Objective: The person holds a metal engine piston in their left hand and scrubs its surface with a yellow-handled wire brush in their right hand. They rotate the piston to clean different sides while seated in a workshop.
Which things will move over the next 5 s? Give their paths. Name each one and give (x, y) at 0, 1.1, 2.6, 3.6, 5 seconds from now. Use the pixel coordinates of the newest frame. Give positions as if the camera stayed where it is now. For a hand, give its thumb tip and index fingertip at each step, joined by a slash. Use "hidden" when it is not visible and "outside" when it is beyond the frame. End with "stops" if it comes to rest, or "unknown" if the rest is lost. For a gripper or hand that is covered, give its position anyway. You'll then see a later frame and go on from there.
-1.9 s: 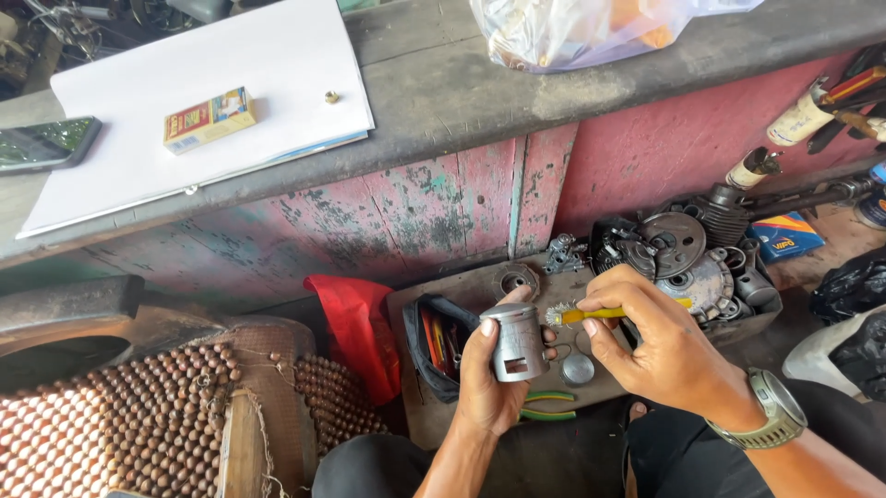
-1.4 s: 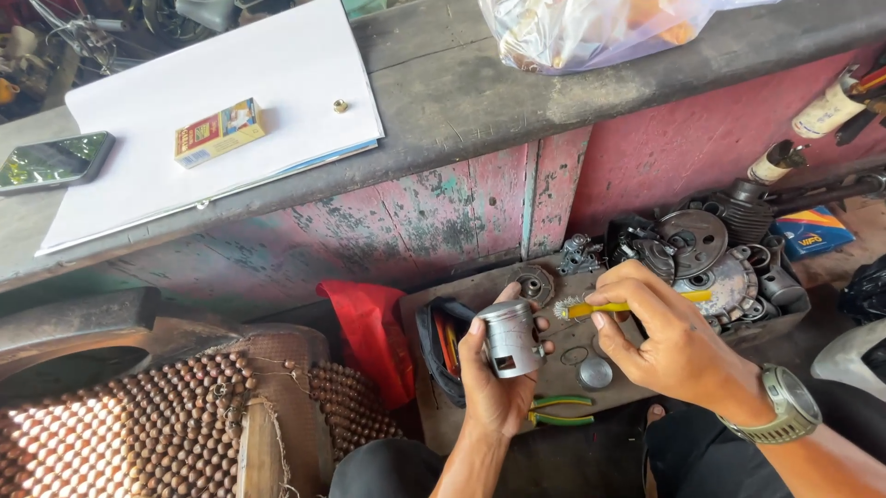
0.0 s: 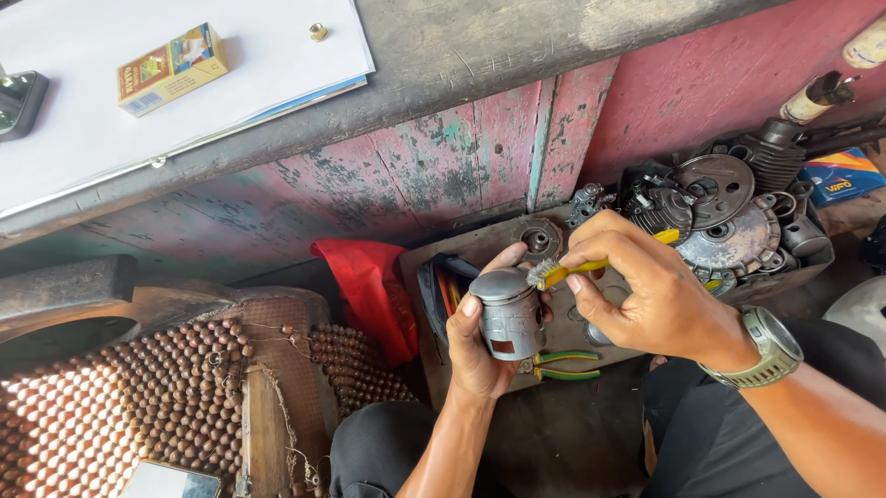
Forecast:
silver metal engine piston: (508, 315) (524, 328) (533, 314) (520, 308) (516, 320)
yellow-handled wire brush: (592, 264) (595, 316) (589, 277) (620, 271) (601, 294)
left hand: (474, 306)/(516, 245) (503, 321)/(522, 260) (581, 344)/(492, 267) (485, 304)/(523, 249) (491, 326)/(512, 254)
right hand: (569, 272)/(562, 265) (573, 329)/(573, 340) (562, 319)/(564, 226) (613, 280)/(606, 251) (584, 306)/(592, 324)

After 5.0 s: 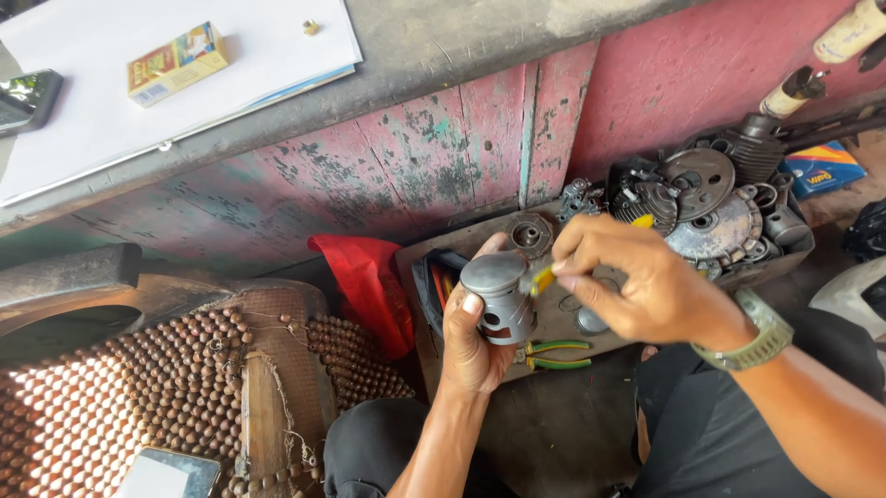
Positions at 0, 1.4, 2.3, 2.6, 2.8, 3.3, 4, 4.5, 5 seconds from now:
silver metal engine piston: (501, 296) (469, 298) (480, 314) (480, 313) (480, 311) (484, 309) (497, 309) (543, 317) (586, 319)
yellow-handled wire brush: (574, 260) (524, 266) (541, 290) (540, 289) (540, 284) (547, 275) (557, 291) (619, 304) (680, 308)
left hand: (476, 299)/(497, 236) (444, 294)/(476, 239) (457, 313)/(487, 254) (455, 309)/(488, 252) (455, 307)/(488, 252) (460, 303)/(490, 251) (473, 305)/(500, 251) (524, 311)/(546, 261) (569, 309)/(589, 263)
right hand: (559, 272)/(566, 288) (519, 281)/(524, 285) (530, 310)/(539, 316) (531, 310)/(540, 318) (530, 302)/(539, 308) (536, 294)/(542, 301) (545, 313)/(551, 318) (605, 324)/(609, 332) (657, 326)/(661, 333)

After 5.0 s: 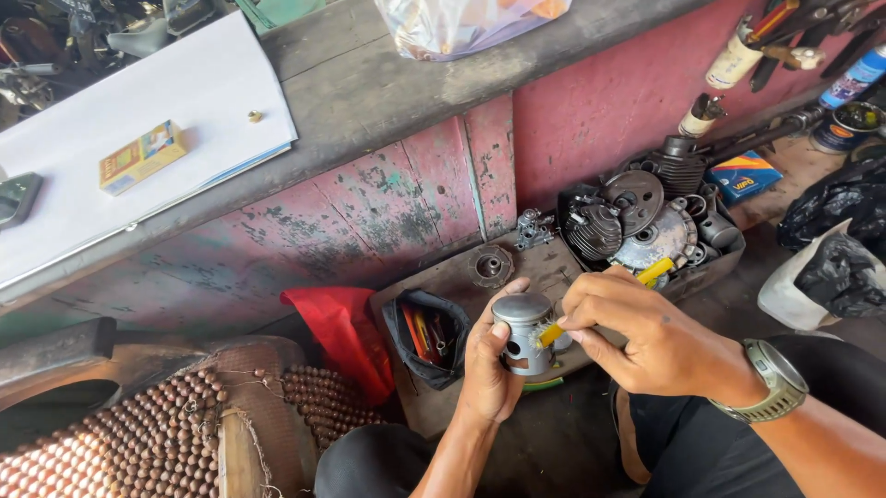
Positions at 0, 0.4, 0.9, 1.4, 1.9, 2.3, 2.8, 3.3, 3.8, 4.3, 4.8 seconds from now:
silver metal engine piston: (525, 333) (520, 329) (516, 319) (510, 324) (510, 325) (502, 325) (502, 325) (508, 326) (489, 324) (450, 333) (451, 332)
yellow-handled wire brush: (588, 311) (589, 297) (582, 294) (582, 289) (577, 292) (576, 288) (568, 300) (577, 284) (540, 297) (482, 293) (492, 293)
left hand: (504, 326)/(525, 283) (497, 317)/(523, 280) (493, 308)/(520, 273) (488, 314)/(514, 275) (486, 315)/(514, 277) (477, 317)/(503, 274) (477, 316)/(500, 275) (480, 315)/(505, 278) (454, 304)/(483, 279) (413, 317)/(439, 294) (420, 317)/(440, 292)
right hand: (573, 330)/(576, 336) (573, 319)/(572, 321) (565, 317)/(565, 320) (567, 309)/(567, 313) (564, 312)/(566, 316) (564, 307)/(564, 309) (559, 322)/(561, 325) (565, 306)/(568, 309) (526, 318)/(527, 320) (470, 313)/(471, 313) (478, 313)/(477, 315)

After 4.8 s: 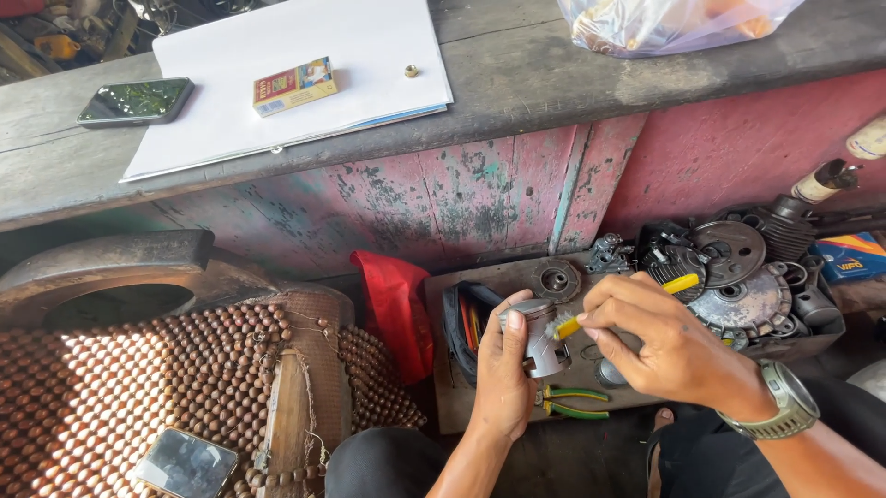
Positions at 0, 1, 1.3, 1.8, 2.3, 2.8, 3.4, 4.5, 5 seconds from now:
silver metal engine piston: (539, 339) (539, 349) (539, 348) (554, 350) (528, 345) (520, 343) stops
yellow-handled wire brush: (609, 311) (657, 304) (655, 309) (649, 306) (605, 302) (593, 304) (587, 303) (589, 308) (585, 301)
left hand: (514, 315)/(531, 295) (499, 323)/(558, 287) (500, 327)/(557, 284) (521, 324)/(569, 288) (495, 324)/(541, 286) (489, 320)/(534, 283) (485, 319)/(528, 283) (491, 322)/(532, 283) (488, 315)/(532, 278)
right hand: (587, 328)/(586, 330) (645, 317)/(647, 312) (641, 322)/(645, 319) (628, 321)/(631, 319) (586, 317)/(588, 317) (578, 321)/(578, 315) (573, 319)/(574, 316) (577, 323)/(577, 320) (571, 318)/(572, 313)

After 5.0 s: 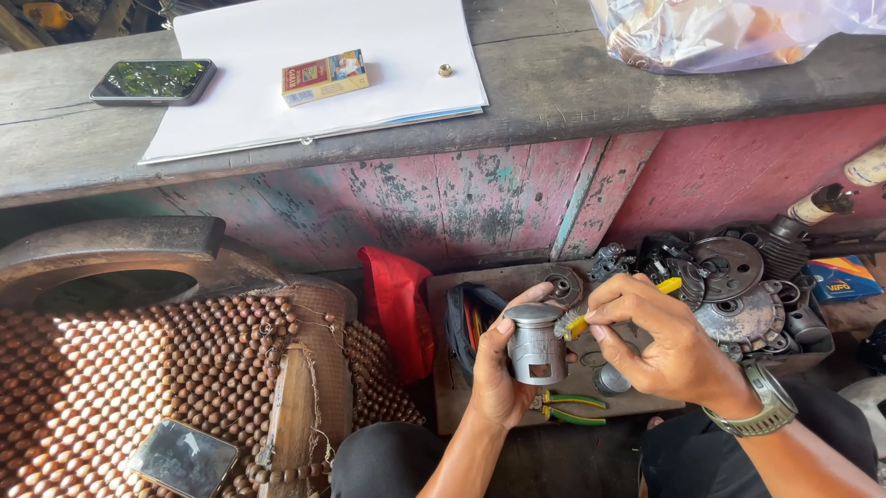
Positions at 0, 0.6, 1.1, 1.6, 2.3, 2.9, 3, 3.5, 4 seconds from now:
silver metal engine piston: (536, 344) (537, 338) (540, 348) (540, 361) (535, 356) (535, 346) (533, 342) (527, 326) (524, 320)
yellow-handled wire brush: (609, 313) (611, 308) (614, 318) (618, 340) (609, 339) (610, 321) (603, 324) (595, 293) (583, 299)
left hand: (509, 321)/(550, 286) (512, 316)/(552, 282) (517, 325)/(553, 292) (518, 340)/(555, 302) (511, 333)/(549, 299) (512, 327)/(550, 291) (510, 320)/(549, 287) (504, 303)/(542, 276) (499, 296)/(539, 272)
right hand: (593, 328)/(595, 324) (595, 324)/(595, 322) (599, 333)/(599, 331) (600, 359)/(597, 358) (593, 361)/(591, 358) (595, 339)/(596, 341) (588, 347)/(583, 345) (582, 309)/(577, 309) (567, 316)/(568, 318)

